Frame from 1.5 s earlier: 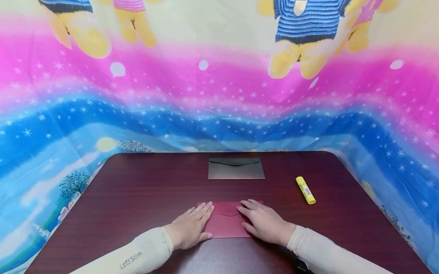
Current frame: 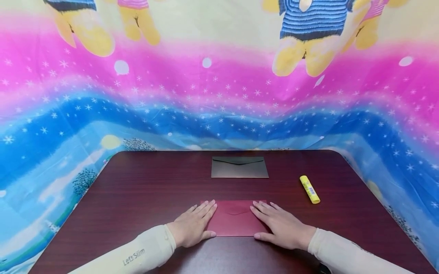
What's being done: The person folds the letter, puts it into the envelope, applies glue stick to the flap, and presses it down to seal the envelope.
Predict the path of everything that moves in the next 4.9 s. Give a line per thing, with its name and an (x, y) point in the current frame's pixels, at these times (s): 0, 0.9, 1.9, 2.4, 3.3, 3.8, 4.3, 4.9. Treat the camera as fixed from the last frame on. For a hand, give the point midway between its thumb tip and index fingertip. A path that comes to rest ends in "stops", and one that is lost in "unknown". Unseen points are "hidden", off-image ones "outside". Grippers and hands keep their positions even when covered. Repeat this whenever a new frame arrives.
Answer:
red envelope: (233, 218) (233, 218) (231, 216) (221, 212) (199, 202) (186, 197) (178, 193) (178, 185)
right hand: (254, 222) (260, 220) (249, 238) (238, 233) (214, 220) (200, 217) (191, 211) (191, 202)

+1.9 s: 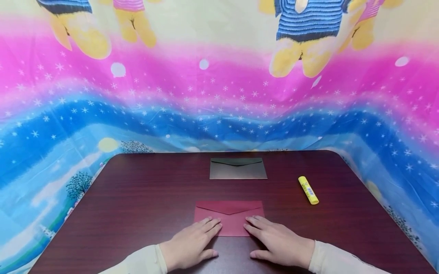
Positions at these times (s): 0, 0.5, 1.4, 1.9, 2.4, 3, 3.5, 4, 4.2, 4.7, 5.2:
red envelope: (229, 218) (219, 214) (197, 204) (184, 199) (176, 196) (176, 187) (178, 178) (181, 172) stops
left hand: (223, 240) (214, 235) (192, 223) (180, 217) (174, 210) (175, 199) (177, 190) unknown
right hand: (248, 240) (236, 235) (213, 222) (198, 219) (189, 214) (189, 205) (191, 196) (193, 192) (193, 192) (195, 190) (200, 187)

